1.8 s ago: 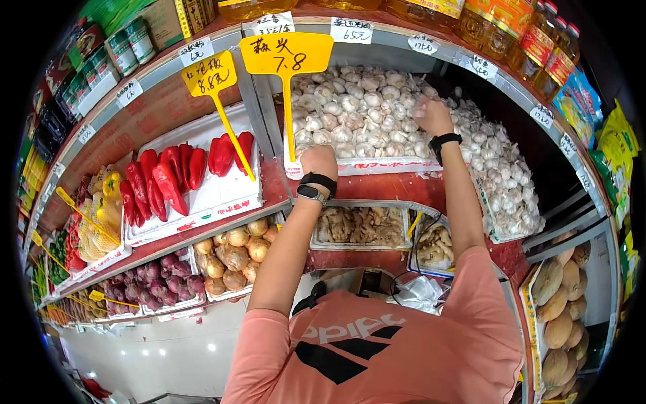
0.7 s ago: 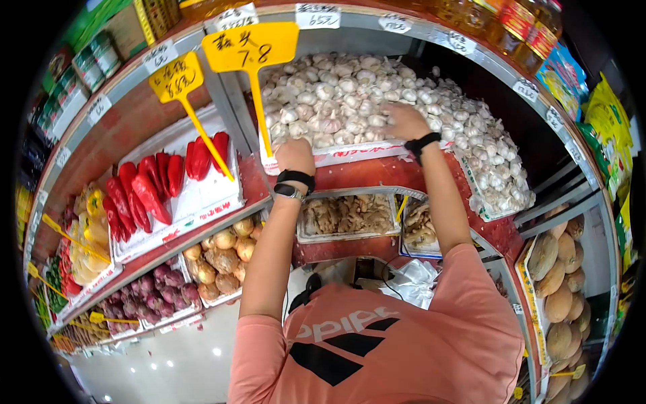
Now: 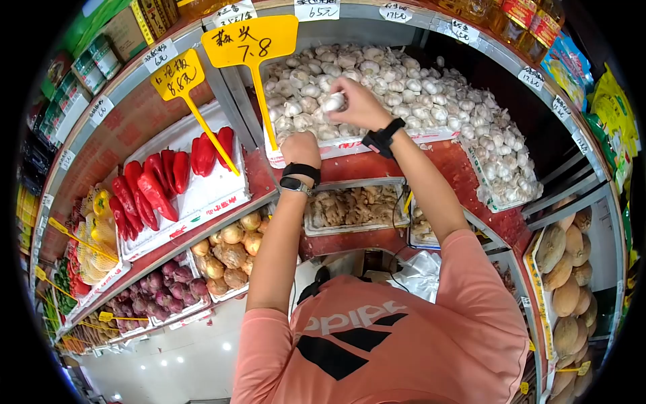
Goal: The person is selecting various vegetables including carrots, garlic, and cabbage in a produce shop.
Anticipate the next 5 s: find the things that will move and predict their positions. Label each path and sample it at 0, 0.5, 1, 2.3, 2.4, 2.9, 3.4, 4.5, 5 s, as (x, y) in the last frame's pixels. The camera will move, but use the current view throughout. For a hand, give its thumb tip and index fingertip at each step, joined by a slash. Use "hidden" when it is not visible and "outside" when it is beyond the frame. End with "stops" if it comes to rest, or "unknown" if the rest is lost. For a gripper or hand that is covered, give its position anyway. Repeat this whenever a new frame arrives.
white garlic bulb: (334, 102) (292, 108) hidden hidden hidden hidden hidden hidden hidden
left hand: (308, 143)/(308, 146) (308, 143)/(309, 147) (311, 143)/(312, 148) (330, 142)/(320, 139) (346, 126)/(338, 119) (377, 101)/(372, 89) (380, 101)/(375, 91) (389, 120)/(388, 105) (404, 102)/(399, 85)
right hand: (333, 115)/(338, 96) (318, 125)/(301, 111) (309, 119)/(294, 103) (392, 210)/(392, 198) (407, 241)/(408, 231) (442, 275)/(446, 266) (446, 288)/(449, 280) (438, 282)/(443, 275) (438, 289)/(444, 281)

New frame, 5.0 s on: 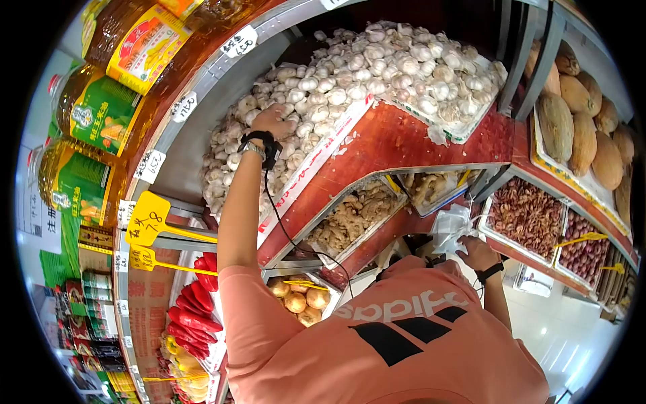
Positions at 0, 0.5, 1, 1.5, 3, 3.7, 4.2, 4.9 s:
left hand: (293, 125)/(281, 112) (294, 134)/(291, 119) (262, 138)/(254, 126) (270, 157)/(263, 150) (285, 167)/(274, 155) (277, 167)/(268, 159) (286, 171)/(269, 161) (288, 121)/(271, 117)

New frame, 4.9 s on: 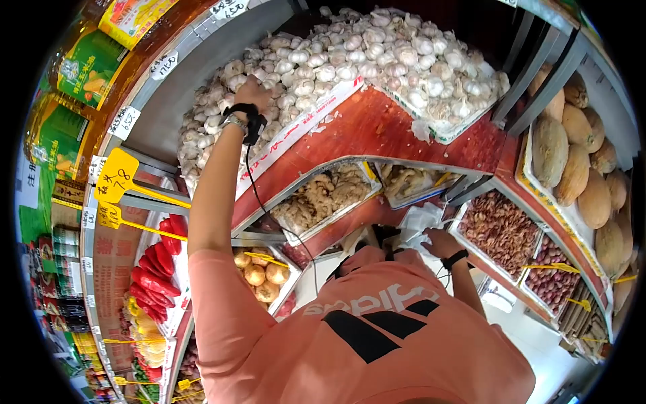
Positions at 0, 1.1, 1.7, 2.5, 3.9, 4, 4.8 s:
left hand: (271, 90)/(254, 84) (214, 130)/(206, 121) (220, 125)/(212, 113) (237, 143)/(233, 130) (244, 67)/(228, 61) (239, 65)/(222, 62) (218, 122)/(215, 124)
right hand: (423, 245)/(426, 234) (407, 241)/(409, 231) (412, 251)/(415, 241) (411, 248)/(413, 237) (422, 261)/(428, 253) (421, 263)/(427, 255) (411, 243)/(414, 233)

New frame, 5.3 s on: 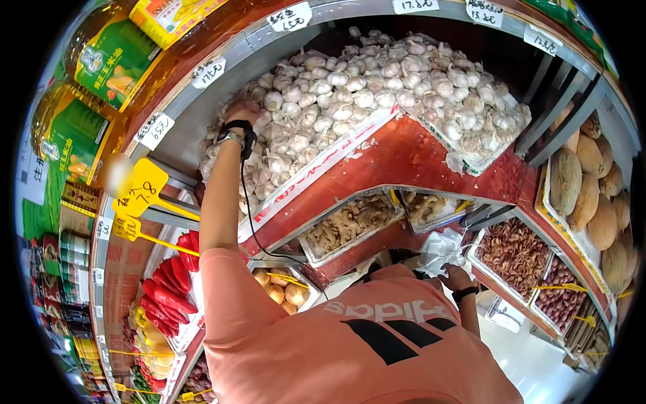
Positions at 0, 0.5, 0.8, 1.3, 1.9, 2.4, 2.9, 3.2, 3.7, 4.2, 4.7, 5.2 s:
white garlic bulb: hidden (285, 106) (320, 108) hidden hidden hidden hidden hidden hidden hidden hidden hidden
left hand: (262, 115)/(254, 112) (275, 104)/(271, 102) (314, 102)/(311, 99) (296, 92)/(289, 78) (322, 109)/(323, 90) (329, 129)/(330, 120) (291, 96)/(295, 83) (299, 93)/(294, 82) (320, 104)/(312, 94) (322, 106)/(314, 98) (279, 105)/(273, 92) (286, 119)/(277, 109)

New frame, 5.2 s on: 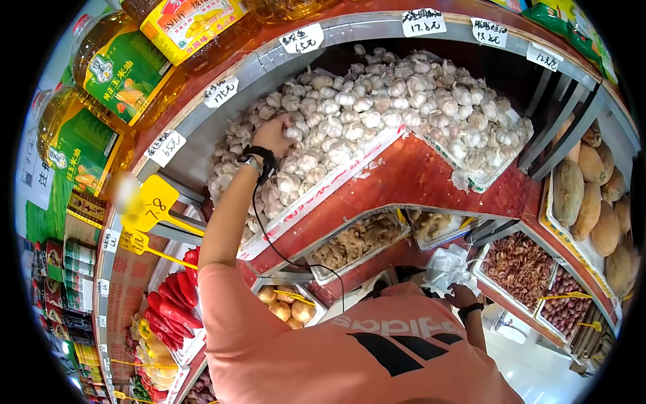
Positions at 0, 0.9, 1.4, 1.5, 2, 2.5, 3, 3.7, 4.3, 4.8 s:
left hand: (295, 139)/(286, 128) (248, 150)/(243, 140) (270, 170)/(260, 164) (272, 177)/(259, 164) (228, 177)/(218, 179) (233, 177)/(222, 172) (233, 171)/(219, 162) (252, 188)/(238, 175) (248, 174)/(235, 165) (227, 159)/(221, 160)

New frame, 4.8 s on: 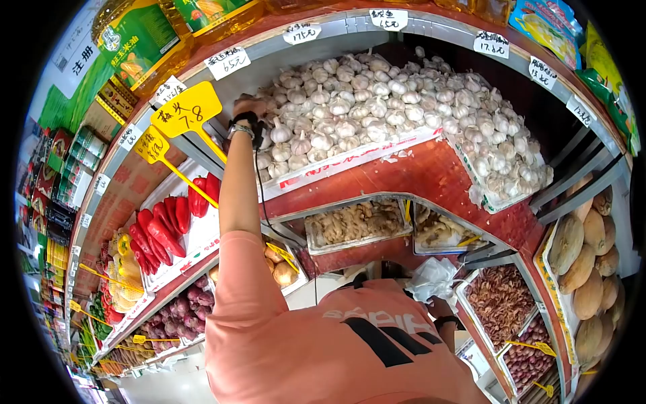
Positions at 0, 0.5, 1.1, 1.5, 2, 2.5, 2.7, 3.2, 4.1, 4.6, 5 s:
white garlic bulb: hidden hidden hidden hidden hidden (306, 92) (280, 114) (287, 117) (287, 117) hidden hidden
white garlic bulb: hidden hidden hidden hidden hidden hidden hidden hidden (280, 98) (262, 142) (263, 144)
left hand: (268, 103)/(260, 103) (268, 115)/(261, 111) (281, 163)/(273, 155) (285, 197)/(274, 179) (268, 188)/(273, 184) (269, 181)/(274, 181) (266, 182)/(270, 183) (278, 178)/(281, 181) stops
right hand: (424, 304)/(429, 301) (425, 305)/(430, 301) (426, 262)/(425, 249) (348, 165)/(338, 148) (318, 107)/(307, 95) (303, 101)/(298, 87) (283, 121)/(273, 109) (295, 101)/(284, 89) (277, 108)/(273, 95) (263, 147)/(249, 139) (307, 93)/(300, 79)

